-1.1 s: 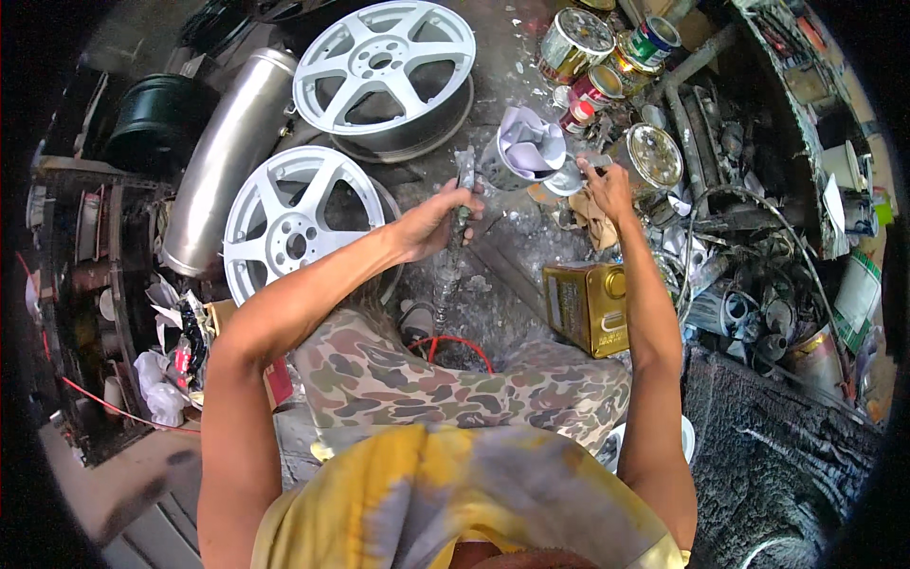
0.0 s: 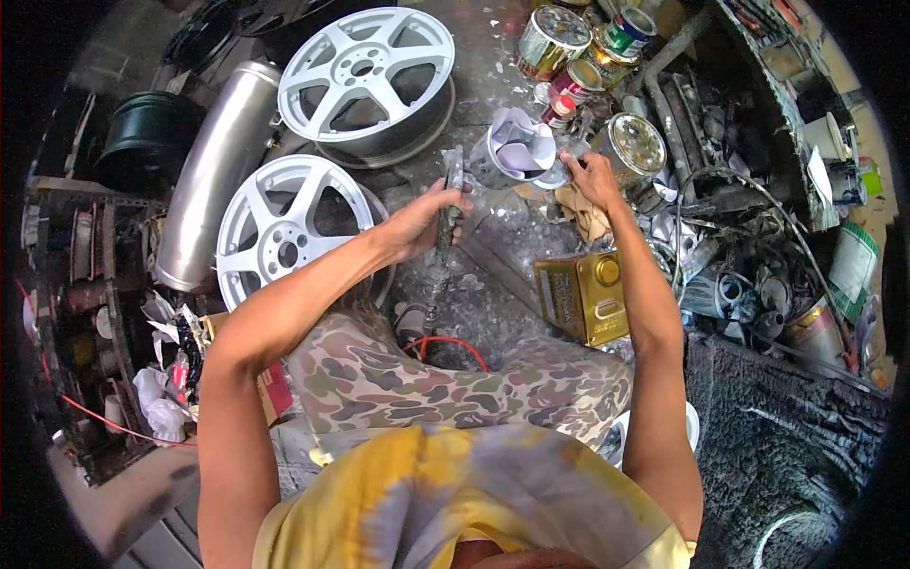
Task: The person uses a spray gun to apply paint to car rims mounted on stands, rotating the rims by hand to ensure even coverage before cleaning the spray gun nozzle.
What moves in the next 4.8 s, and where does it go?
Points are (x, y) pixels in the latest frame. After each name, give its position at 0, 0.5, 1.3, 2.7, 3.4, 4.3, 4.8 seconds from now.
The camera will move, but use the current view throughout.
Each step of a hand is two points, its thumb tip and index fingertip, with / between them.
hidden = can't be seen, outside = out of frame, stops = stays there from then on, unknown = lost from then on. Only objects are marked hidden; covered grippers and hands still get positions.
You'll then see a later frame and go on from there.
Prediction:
spray gun with paper-lined cup: (454, 178) (451, 176) (455, 174) (454, 183) (476, 189) stops
small open can of white paint: (552, 172) (552, 172) (552, 172) (543, 187) (621, 127) (584, 120) (581, 117)
flat gray stirring stick: (573, 155) (566, 150) (569, 152) (590, 132) (662, 69) (599, 43) (585, 48)
left hand: (466, 205)/(474, 190) (464, 205)/(472, 190) (470, 201)/(473, 187) (467, 210)/(472, 197) (477, 203)/(494, 203) (486, 204)/(500, 208) (486, 204)/(498, 207)
right hand: (563, 157)/(578, 170) (555, 155)/(570, 164) (558, 156)/(570, 167) (529, 174)/(563, 139) (616, 169)/(632, 78) (599, 162)/(585, 65) (594, 164)/(563, 62)

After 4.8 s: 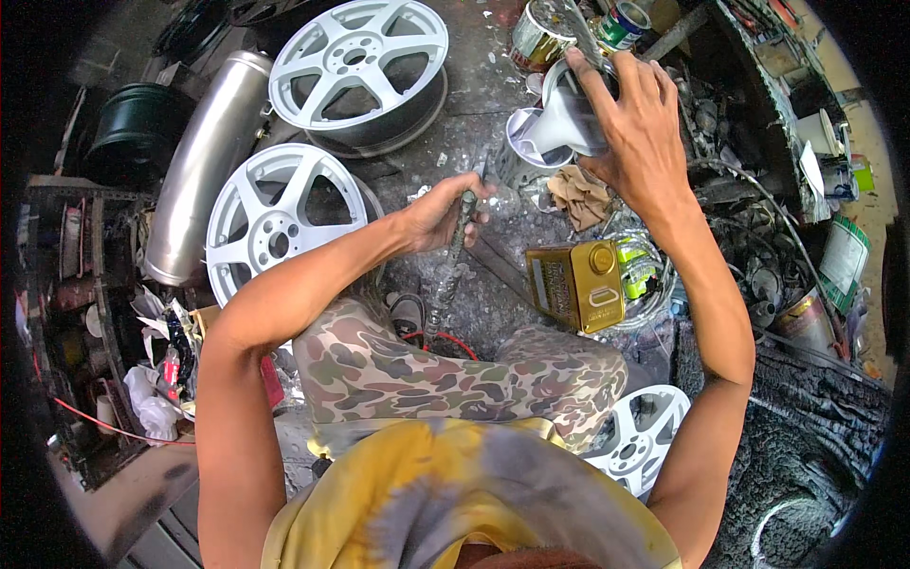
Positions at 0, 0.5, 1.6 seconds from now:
spray gun with paper-lined cup: (478, 181) (475, 182) (447, 131)
small open can of white paint: (582, 107) (590, 108) (591, 140)
flat gray stirring stick: (586, 40) (620, 62) (588, 126)
left hand: (485, 192)/(495, 195) (483, 194)/(494, 197) (470, 170)/(474, 140)
right hand: (594, 152)/(569, 52) (592, 154)/(601, 61) (548, 204)/(575, 163)

